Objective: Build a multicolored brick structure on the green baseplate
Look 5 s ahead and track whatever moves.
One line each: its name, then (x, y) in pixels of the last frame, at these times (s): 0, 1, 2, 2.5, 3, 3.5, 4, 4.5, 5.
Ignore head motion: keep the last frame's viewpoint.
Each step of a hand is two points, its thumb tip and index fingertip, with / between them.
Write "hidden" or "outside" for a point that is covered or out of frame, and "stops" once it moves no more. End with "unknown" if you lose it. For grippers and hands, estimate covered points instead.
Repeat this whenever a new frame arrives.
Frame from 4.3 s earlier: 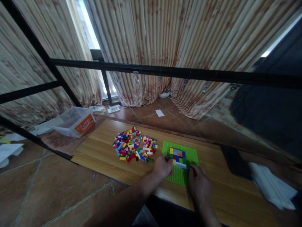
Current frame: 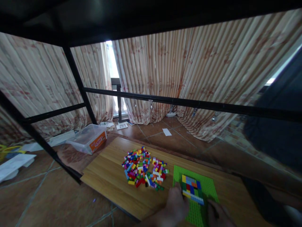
long white brick: (148, 180) (148, 180) (148, 180) (148, 180) (148, 179) (153, 177) (172, 189) (154, 194) (144, 182)
dark blue brick: (152, 183) (152, 183) (152, 183) (158, 180) hidden hidden hidden hidden hidden
left hand: (184, 198)/(185, 192) (124, 167)/(125, 164) (132, 166)/(133, 162) (134, 166)/(134, 162) (134, 166)/(134, 163) (134, 165)/(134, 162) (134, 165)/(134, 162) (132, 165)/(133, 163) (128, 165)/(132, 162)

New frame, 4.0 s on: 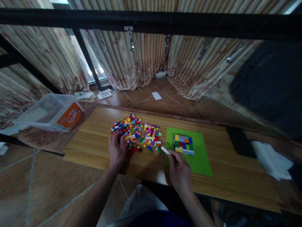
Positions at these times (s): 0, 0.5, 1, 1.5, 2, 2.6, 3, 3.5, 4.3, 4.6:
long white brick: (165, 151) (148, 158) (137, 151) hidden hidden (144, 154) stops
light blue brick: hidden hidden hidden hidden hidden (130, 142) (132, 148) (136, 149) (140, 145) (141, 146)
small orange brick: hidden hidden hidden hidden hidden (134, 142) (136, 147) (140, 148) (143, 144) (145, 143)
left hand: (123, 136)/(122, 133) (120, 136)/(122, 134) (115, 137)/(120, 134) (119, 139)/(121, 134) (119, 139)/(123, 135) (121, 140)/(123, 135) (135, 147)/(135, 152) (140, 148)/(139, 154) (143, 146)/(142, 152) (144, 146)/(144, 152)
right hand: (171, 155)/(167, 152) (153, 162)/(151, 159) (138, 154)/(135, 151) (138, 147)/(135, 146) (127, 139)/(127, 138) (134, 138)/(133, 137) (136, 143)/(136, 143) (141, 144)/(139, 150) unknown

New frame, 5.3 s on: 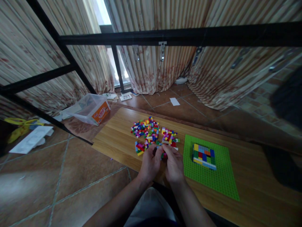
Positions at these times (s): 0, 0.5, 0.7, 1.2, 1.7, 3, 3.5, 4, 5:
light blue brick: (159, 146) (158, 144) (158, 143) hidden hidden (202, 151) (199, 144) (199, 145) (202, 146)
left hand: (163, 147)/(162, 152) (162, 145)/(161, 151) (161, 144)/(160, 151) (157, 136)/(160, 140) (150, 136)/(151, 138) (189, 150)/(188, 155) (195, 141)/(196, 139) (196, 142)/(197, 139) (150, 136)/(152, 129)
right hand: (164, 145)/(161, 147) (163, 143)/(159, 147) (163, 143)/(159, 146) (162, 134)/(158, 138) (157, 125)/(153, 130) (208, 155)/(204, 152) (205, 145)/(201, 146) (204, 145)/(201, 146) (234, 175)/(231, 171)

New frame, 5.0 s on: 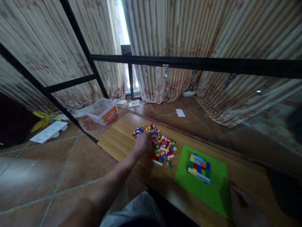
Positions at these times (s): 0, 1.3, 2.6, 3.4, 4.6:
left hand: (150, 141)/(153, 136) (189, 158)/(192, 155) (194, 154)/(195, 152) (195, 156)/(199, 157) (193, 154)/(196, 155)

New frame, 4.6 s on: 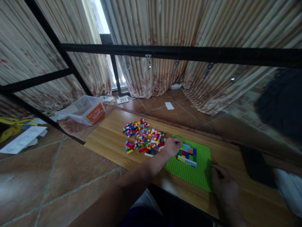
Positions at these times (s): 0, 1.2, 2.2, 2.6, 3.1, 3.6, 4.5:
red brick: hidden (165, 144) (165, 144) (179, 147) (185, 150) (186, 148) (186, 147)
left hand: (181, 143)/(184, 143) (150, 151)/(155, 147) (165, 144)/(168, 146) (177, 149)/(180, 150) (187, 153)/(182, 152) (188, 150)/(182, 150) (186, 142)/(188, 139)

